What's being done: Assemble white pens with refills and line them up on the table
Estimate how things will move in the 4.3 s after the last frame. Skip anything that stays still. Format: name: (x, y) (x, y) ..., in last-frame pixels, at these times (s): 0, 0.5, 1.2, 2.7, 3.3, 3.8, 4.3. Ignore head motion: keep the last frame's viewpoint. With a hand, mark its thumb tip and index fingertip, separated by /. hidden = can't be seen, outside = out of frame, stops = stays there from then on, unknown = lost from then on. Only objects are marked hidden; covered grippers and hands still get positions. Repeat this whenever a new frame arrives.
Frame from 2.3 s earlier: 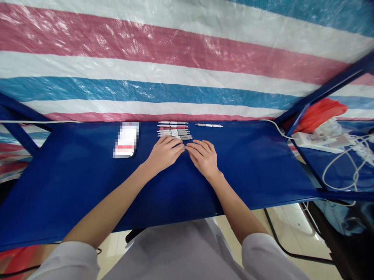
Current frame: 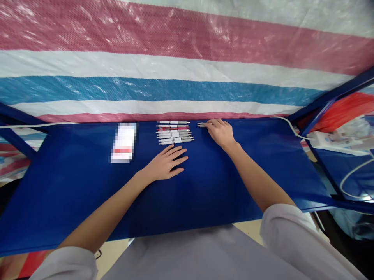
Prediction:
white pen barrel: (176, 142) (176, 142) (176, 142) (178, 144) (176, 160) (178, 160) (184, 163)
left hand: (183, 169)/(188, 158) (183, 169)/(188, 158) (174, 171)/(179, 159) (176, 147)/(179, 145) (181, 156)/(181, 150) (186, 158)/(185, 152) (187, 160)/(190, 157)
right hand: (210, 126)/(204, 125) (208, 129)/(203, 126) (185, 165)/(182, 154) (185, 165)/(183, 154) (190, 142)/(189, 136) (191, 141)/(192, 139) (186, 142)/(188, 140)

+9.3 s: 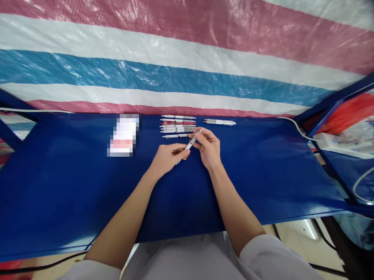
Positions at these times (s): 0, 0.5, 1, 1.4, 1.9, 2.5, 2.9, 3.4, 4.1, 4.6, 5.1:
white pen barrel: (185, 151) (187, 156) (187, 158) (185, 155) (186, 158) (186, 154) (186, 153) (186, 158) (187, 155) (186, 157) (184, 159)
left hand: (190, 151)/(190, 150) (194, 154)/(194, 151) (193, 155)/(195, 157) (192, 153)/(193, 155) (192, 152)/(194, 155) (192, 153)/(193, 153) (192, 153)/(192, 150) (193, 153)/(195, 154) (193, 154)/(195, 153) (193, 153)/(194, 150) (191, 152)/(195, 149)

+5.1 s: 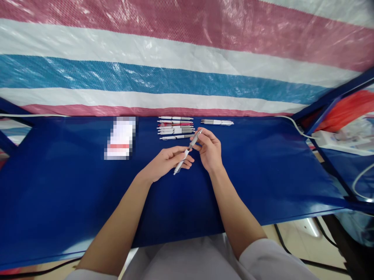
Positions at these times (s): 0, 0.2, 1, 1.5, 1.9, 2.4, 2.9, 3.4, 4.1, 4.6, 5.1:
white pen barrel: (182, 162) (181, 164) (177, 156) (171, 151) (171, 150) (171, 150) (170, 150) (172, 157) (175, 156) (177, 160) (174, 156)
grey pen grip with tip: (195, 139) (198, 139) (201, 135) (187, 140) (185, 138) (186, 138) (186, 144) stops
thin black pen refill: hidden (191, 150) (180, 139) (172, 133) (172, 132) (172, 132) (175, 134) (181, 143) (182, 146) (188, 145) (196, 144)
left hand: (189, 154)/(192, 151) (189, 157)/(192, 151) (181, 148)/(183, 144) (173, 142)/(176, 136) (174, 141)/(175, 136) (174, 142)/(176, 135) (176, 142)/(177, 134) (180, 152)/(181, 145) (181, 153)/(182, 147) (183, 156)/(185, 156) (175, 148)/(175, 146)
right hand: (198, 134)/(199, 130) (201, 133)/(201, 130) (204, 131)/(204, 126) (188, 141)/(185, 142) (187, 139)/(183, 141) (187, 138)/(182, 138) (189, 138)/(188, 133) (191, 138)/(188, 135) (187, 143)/(188, 139) (193, 138)/(193, 134) (206, 132)/(205, 128)

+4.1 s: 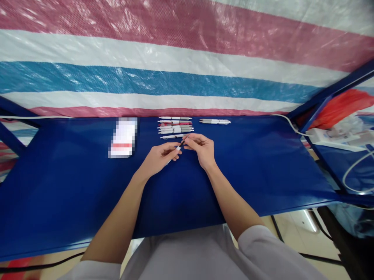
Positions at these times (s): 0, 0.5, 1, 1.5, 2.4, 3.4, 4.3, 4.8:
white pen barrel: (175, 153) (177, 157) (174, 153) (172, 149) (171, 147) (177, 152) (169, 147) (168, 146)
thin black pen refill: (182, 144) (187, 143) (195, 141) (189, 146) (190, 146) (187, 148) stops
left hand: (180, 151)/(181, 145) (182, 153)/(185, 153) (175, 146)/(175, 144) (172, 142)/(172, 139) (172, 143)/(171, 137) (181, 152)/(182, 151) (172, 144)/(168, 136) (170, 143)/(166, 135)
right hand: (186, 140)/(187, 137) (191, 136)/(191, 133) (203, 130)/(203, 126) (192, 134)/(191, 130) (194, 134)/(193, 130) (191, 136)/(190, 132) (189, 138)/(189, 135) (189, 143)/(186, 141)

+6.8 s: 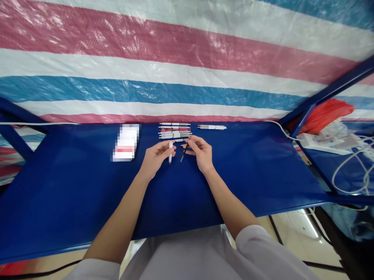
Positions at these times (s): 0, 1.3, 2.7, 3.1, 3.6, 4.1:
thin black pen refill: (185, 149) (182, 145) (179, 143) (173, 139) (167, 135) (167, 135)
left hand: (174, 149)/(174, 142) (181, 154)/(182, 153) (177, 152)/(179, 148) (173, 149)/(174, 146) (170, 145)/(170, 141) (170, 146)/(170, 141)
right hand: (189, 141)/(189, 138) (185, 140)/(185, 137) (182, 138)/(182, 136) (185, 142)/(184, 138) (188, 146)/(182, 145) (186, 147)/(180, 147)

